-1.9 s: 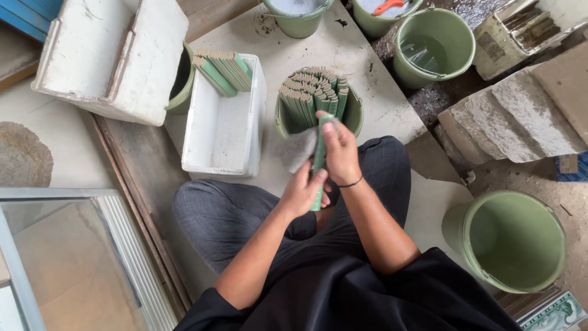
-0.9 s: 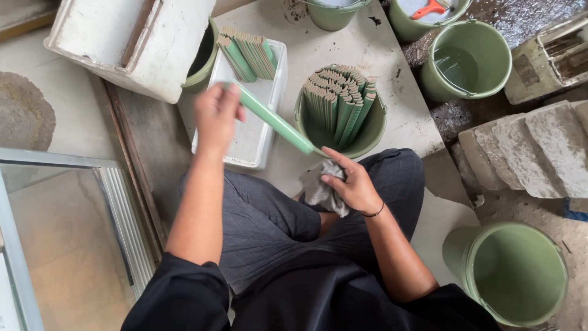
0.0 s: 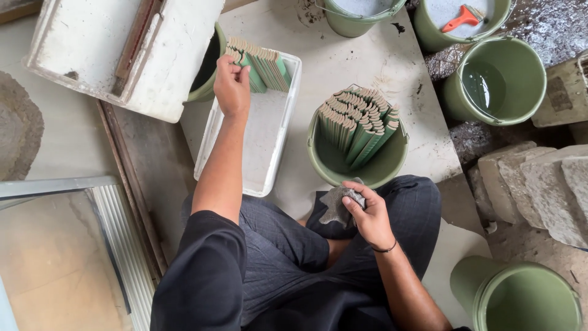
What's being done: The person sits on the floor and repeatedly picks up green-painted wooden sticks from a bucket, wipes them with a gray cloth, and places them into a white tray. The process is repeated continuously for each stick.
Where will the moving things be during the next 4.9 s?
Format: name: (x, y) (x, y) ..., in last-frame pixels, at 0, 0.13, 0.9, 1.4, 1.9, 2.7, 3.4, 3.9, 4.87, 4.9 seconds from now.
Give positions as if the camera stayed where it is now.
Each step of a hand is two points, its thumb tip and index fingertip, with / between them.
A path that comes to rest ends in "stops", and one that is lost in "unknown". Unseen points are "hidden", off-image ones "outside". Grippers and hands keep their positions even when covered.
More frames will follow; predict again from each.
gray cloth: (340, 204) (336, 204) (338, 205) (339, 204) (345, 209) (365, 208) (378, 189) (398, 190) (371, 210) (368, 204)
left hand: (245, 68)/(234, 61) (245, 68)/(227, 51) (225, 58)/(237, 67) (224, 66)/(242, 67) (232, 68)/(234, 59) (354, 148)/(358, 122) (374, 185)/(370, 181) (366, 198)/(374, 188) (342, 152)/(360, 154) (342, 161)/(359, 162)
right hand: (345, 198)/(344, 184) (343, 199)/(341, 185) (345, 200)/(344, 187) (346, 199)/(345, 186) (351, 202)/(350, 188) (420, 204)/(377, 187) (402, 196)/(413, 176) (421, 203)/(442, 169) (385, 202)/(424, 156) (388, 198)/(433, 155)

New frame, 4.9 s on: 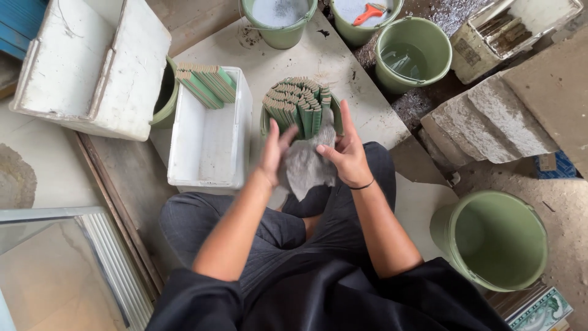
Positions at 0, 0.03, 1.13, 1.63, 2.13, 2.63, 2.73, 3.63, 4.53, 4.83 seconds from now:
gray cloth: (311, 161) (311, 160) (338, 165) (365, 156) (362, 156) (310, 158) (307, 152) (319, 129) (331, 118) (300, 140)
green-painted wooden stick: hidden hidden hidden hidden (299, 130) (306, 140) (311, 131) (315, 151) (311, 157) (302, 149)
left hand: (273, 117)/(298, 123) (276, 125)/(302, 133) (302, 140)/(298, 133) (296, 138)/(292, 116) (299, 128)/(296, 124) (315, 176)/(320, 176) (310, 184)/(309, 178) (300, 186)/(294, 202) (294, 196)/(289, 210) (297, 191)/(294, 203)
right hand: (319, 150)/(338, 105) (322, 147)/(345, 102) (341, 158)/(327, 162) (358, 155)/(347, 153) (350, 153)/(342, 145) (306, 148)/(302, 137) (307, 143)/(305, 139) (325, 112)/(320, 114) (348, 100)/(325, 103) (300, 123)/(299, 135)

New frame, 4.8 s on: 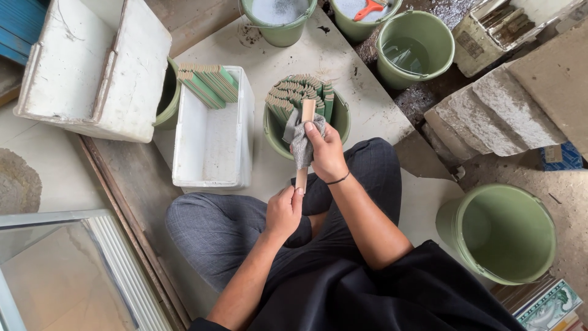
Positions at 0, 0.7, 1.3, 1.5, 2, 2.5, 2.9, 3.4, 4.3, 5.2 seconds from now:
gray cloth: (303, 138) (285, 183) (306, 146) (322, 137) (307, 154) (293, 171) (306, 160) (303, 154) (320, 156) (355, 167)
green-painted wooden stick: (305, 147) (250, 138) (299, 184) (307, 170) (303, 153) (239, 145) (203, 93) (202, 95) hidden hidden
left hand: (301, 189)/(298, 201) (240, 125)/(257, 126) (314, 188)/(316, 179) (283, 173)/(279, 149) (296, 171)/(291, 183) (199, 130)/(211, 135) (201, 91)/(199, 89) (203, 93)/(188, 94) (298, 128)/(298, 115) (304, 134)/(297, 117)
right hand: (302, 120)/(302, 133) (277, 173)/(282, 179) (308, 140)/(306, 144) (315, 128)/(315, 130) (303, 145)/(302, 151) (288, 178)/(289, 166) (302, 163)/(298, 156) (296, 159)/(294, 152) (334, 140)/(316, 148) (369, 154)/(353, 157)

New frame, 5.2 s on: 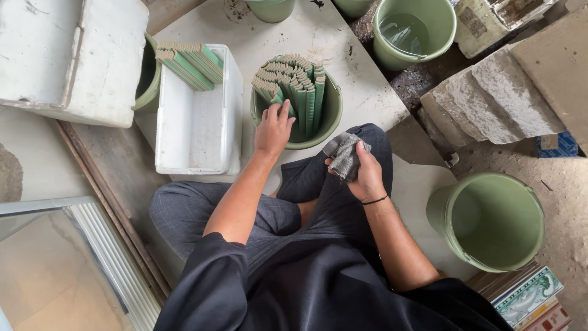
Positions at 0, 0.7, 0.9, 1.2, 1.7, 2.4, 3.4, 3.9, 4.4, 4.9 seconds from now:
gray cloth: (345, 154) (329, 148) (315, 143) (283, 138) (298, 100) (306, 123) (292, 119) (276, 156) (313, 130) (329, 119)
green-painted wooden stick: (278, 103) (277, 132) (274, 119) (290, 116) (287, 138) (288, 146) (287, 147) (276, 158) (259, 133) (291, 154)
left hand: (294, 119)/(286, 100) (276, 123)/(275, 117) (255, 118)/(250, 115) (282, 156)/(274, 147) (278, 174)/(274, 163) (288, 165)/(287, 148) (287, 155)/(295, 190) (269, 111)/(280, 125) (204, 124)/(226, 119) (276, 177)/(274, 159)
right hand: (360, 142)/(343, 144) (346, 134)/(329, 137) (334, 128)/(309, 129) (278, 129)/(277, 129) (298, 87)/(295, 91) (304, 103)/(295, 113) (289, 100)/(288, 111) (266, 143)/(267, 147) (315, 111)/(307, 127) (334, 102)/(325, 123)

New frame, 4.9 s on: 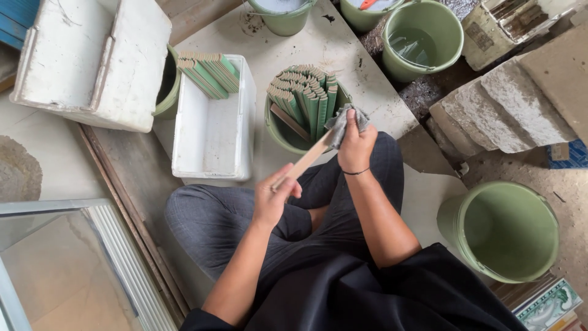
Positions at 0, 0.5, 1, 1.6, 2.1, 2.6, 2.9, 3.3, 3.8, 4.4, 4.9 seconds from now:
gray cloth: (345, 124) (332, 142) (303, 176) (309, 168) (316, 160) (313, 160) (321, 159) (333, 161) (345, 164) (327, 148) (312, 133)
green-painted wooden stick: (308, 158) (322, 152) (286, 146) (189, 84) (205, 82) hidden hidden hidden hidden hidden hidden
green-painted wooden stick: (289, 121) (289, 121) (289, 121) (289, 121) (289, 121) (289, 121) (291, 123) (302, 130) (283, 133) (294, 123) (312, 132)
left hand: (292, 180)/(290, 163) (309, 179)/(321, 181) (272, 120)/(284, 123) (168, 72)/(168, 67) (215, 74)/(208, 68) (215, 71)/(202, 68) (284, 123)/(281, 128) (289, 118)/(287, 124) (276, 122)/(275, 130) (286, 133)/(286, 137) (297, 163)/(300, 165)
right hand: (351, 108)/(341, 128) (337, 119)/(317, 126) (285, 175)/(289, 164) (301, 164)/(303, 158) (309, 155)/(310, 151) (307, 154)/(307, 152) (313, 153)/(313, 147) (322, 154)/(322, 147) (335, 156)/(335, 150) (340, 133)/(317, 134) (315, 117)/(305, 126)

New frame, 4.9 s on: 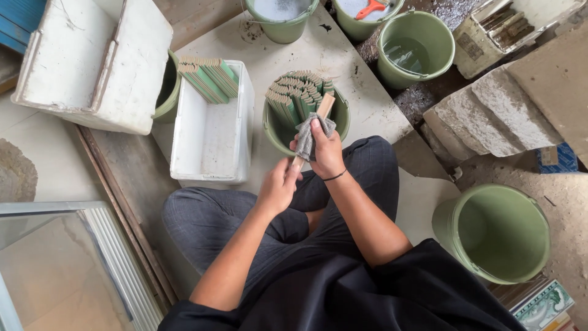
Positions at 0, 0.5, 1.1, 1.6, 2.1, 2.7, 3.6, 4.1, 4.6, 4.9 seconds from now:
gray cloth: (311, 135) (326, 120) (326, 122) (301, 145) (289, 183) (299, 178) (329, 161) (318, 158) (319, 158) (329, 157)
green-painted wooden stick: (311, 134) (313, 149) (311, 153) (300, 144) (278, 142) (244, 147) (197, 87) (212, 89) hidden hidden
left hand: (296, 164)/(298, 167) (302, 185)/(304, 191) (299, 185)/(294, 190) (298, 176)/(299, 192) (273, 130)/(294, 143) (223, 129)/(237, 110) (203, 95)/(198, 91) (219, 90)/(213, 88) (216, 87)/(205, 90) (292, 116)/(295, 100)
right hand: (314, 120)/(304, 129) (330, 100)/(321, 114) (329, 108)/(319, 96) (301, 130)/(291, 122) (277, 171)/(283, 177) (290, 162)/(283, 170) (337, 141)/(320, 145) (324, 141)/(311, 146) (329, 139)/(314, 143) (345, 137)/(326, 140)

